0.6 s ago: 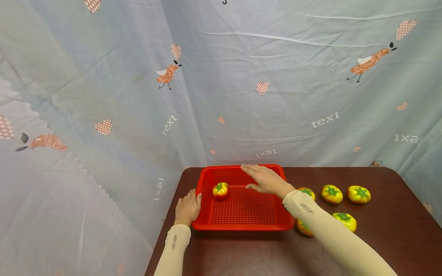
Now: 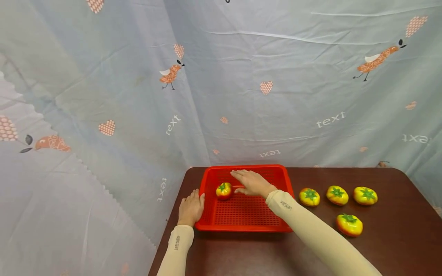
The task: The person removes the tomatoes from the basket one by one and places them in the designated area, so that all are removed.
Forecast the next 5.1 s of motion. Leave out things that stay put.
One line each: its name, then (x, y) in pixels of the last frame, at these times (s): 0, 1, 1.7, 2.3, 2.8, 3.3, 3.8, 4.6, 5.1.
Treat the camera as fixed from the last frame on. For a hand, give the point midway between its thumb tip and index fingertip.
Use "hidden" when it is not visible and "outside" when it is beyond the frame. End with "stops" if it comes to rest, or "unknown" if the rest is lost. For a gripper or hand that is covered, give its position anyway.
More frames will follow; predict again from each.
yellow-red tomato with green top: (224, 191) (224, 191) (222, 191) (224, 187) (232, 182) (243, 173) (264, 168) (310, 173) (333, 181)
right hand: (224, 181) (218, 190) (213, 189) (215, 185) (222, 179) (233, 171) (254, 167) (300, 173) (323, 180)

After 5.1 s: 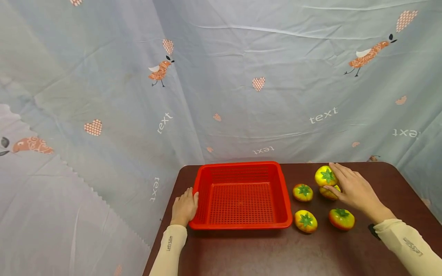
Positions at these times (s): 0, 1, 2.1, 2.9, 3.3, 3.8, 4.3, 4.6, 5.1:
yellow-red tomato with green top: (326, 177) (337, 185) (349, 193) (364, 208) (373, 213) stops
right hand: (316, 176) (328, 185) (338, 193) (351, 205) (361, 210) stops

